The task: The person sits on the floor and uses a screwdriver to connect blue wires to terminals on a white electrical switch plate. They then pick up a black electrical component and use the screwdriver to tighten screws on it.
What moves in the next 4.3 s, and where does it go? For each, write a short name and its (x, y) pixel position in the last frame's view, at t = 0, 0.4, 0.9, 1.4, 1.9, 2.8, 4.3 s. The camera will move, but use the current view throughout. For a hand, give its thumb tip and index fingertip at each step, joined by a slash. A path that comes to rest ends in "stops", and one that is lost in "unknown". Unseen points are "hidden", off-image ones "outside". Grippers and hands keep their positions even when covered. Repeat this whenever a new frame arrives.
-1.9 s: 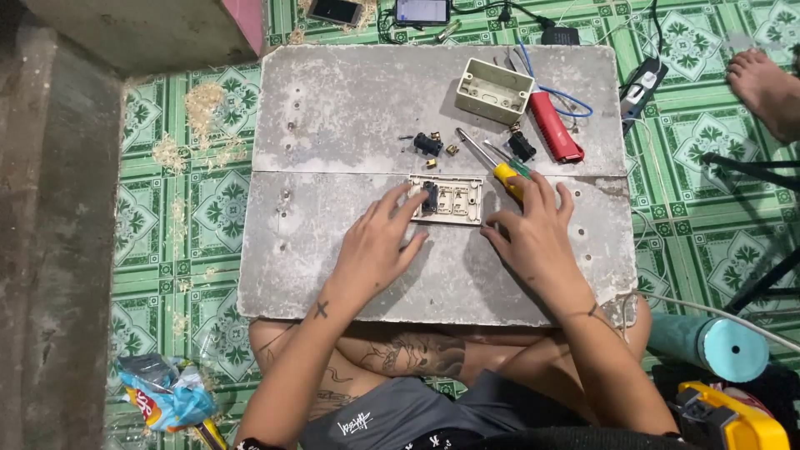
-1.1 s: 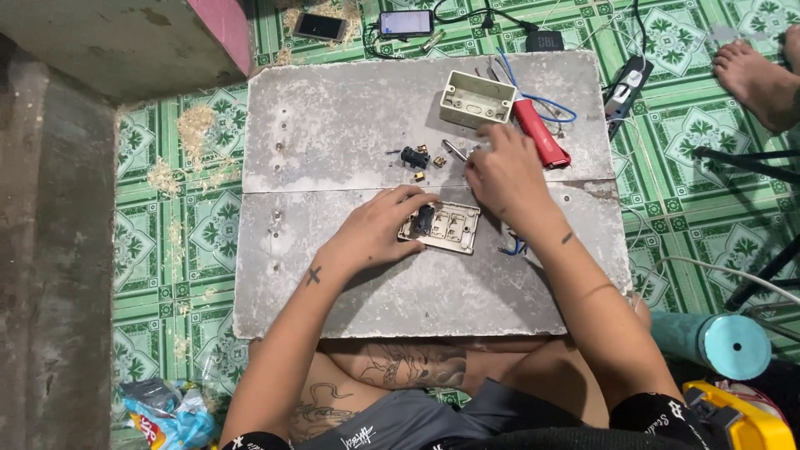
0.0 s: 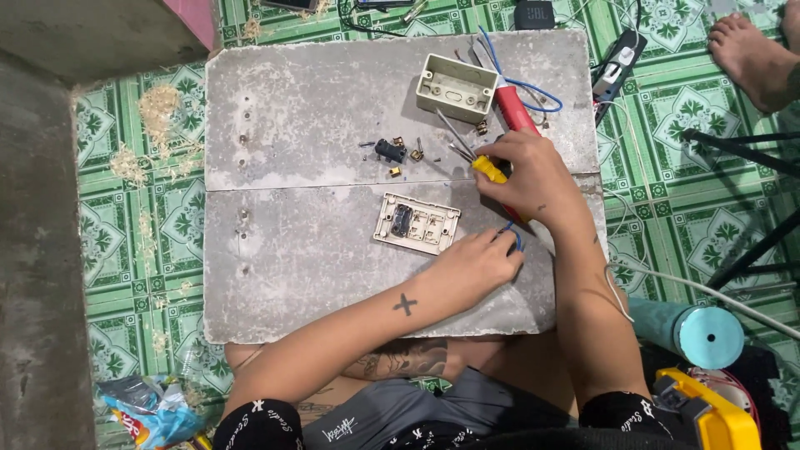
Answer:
short blue wire: (512, 234) (515, 244) hidden hidden hidden (427, 195) (435, 195)
short blue wire: (519, 245) hidden hidden hidden (349, 169) stops
left hand: (497, 268)/(505, 259) (504, 265)/(516, 249) (504, 267)/(506, 263) (424, 219)/(447, 197) (401, 191)/(409, 175) (421, 208)/(431, 167) (426, 202)/(429, 197)
right hand: (480, 177)/(479, 155) (484, 172)/(484, 148) (481, 180)/(476, 154) (476, 183)/(475, 164) (456, 189)/(453, 152) (439, 200)/(435, 188) (444, 197)/(447, 192)

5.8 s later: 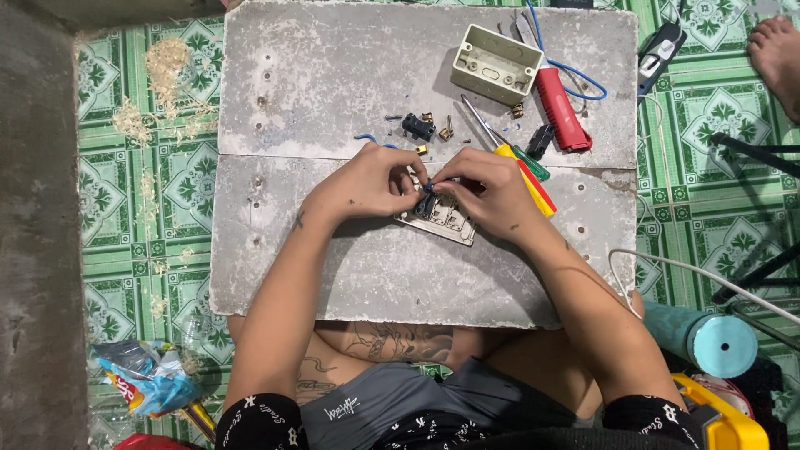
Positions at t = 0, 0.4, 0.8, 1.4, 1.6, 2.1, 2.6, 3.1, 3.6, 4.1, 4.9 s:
small green screwdriver: (529, 162) (529, 162) (529, 162) (514, 148) (518, 148) (544, 139) (536, 181) (497, 208) (483, 208) stops
short blue wire: (431, 186) (429, 187) (431, 186) (450, 177) (452, 178) (452, 177) (454, 176) (454, 178) stops
left hand: (415, 197)/(421, 185) (417, 196)/(422, 184) (427, 193)/(427, 178) (428, 189)/(425, 179) stops
right hand: (438, 189)/(438, 182) (437, 190)/(438, 182) (437, 188)/(437, 181) (524, 149)/(527, 141) (523, 155)/(527, 145) (535, 140)/(550, 131) (530, 189)/(545, 171) (495, 214)/(508, 204) (477, 213)/(491, 207) stops

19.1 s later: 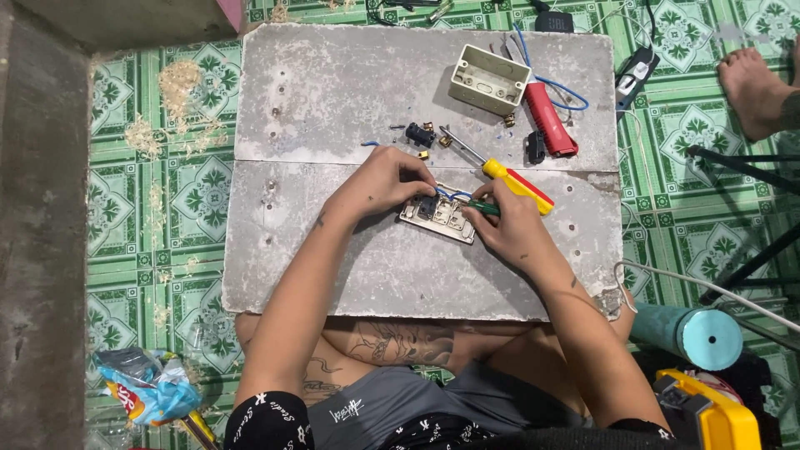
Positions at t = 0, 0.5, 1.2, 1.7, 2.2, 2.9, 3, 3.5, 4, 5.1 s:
small green screwdriver: (482, 206) (485, 203) (482, 204) (483, 207) (480, 207) (487, 206) (495, 207) (500, 190) (494, 189) (496, 167)
short blue wire: (370, 143) (370, 143) (370, 143) (370, 143) (370, 143) (370, 143) (370, 143) (370, 143) (388, 146) (454, 215)
left hand: (431, 193)/(433, 184) (430, 192)/(432, 184) (432, 191)/(433, 183) (431, 192)/(433, 183) (430, 191)/(433, 184) (435, 192)/(437, 183) (434, 192)/(435, 183) (430, 167)/(439, 162) (385, 139)/(385, 135) (443, 219)/(441, 199)
right hand: (466, 212)/(481, 197) (472, 208)/(483, 196) (465, 209)/(480, 198) (467, 208)/(478, 201) (465, 212)/(478, 201) (470, 207)/(482, 202) (477, 204)/(488, 201) (492, 191)/(499, 179) (488, 192)/(491, 170) (469, 223)/(466, 212)

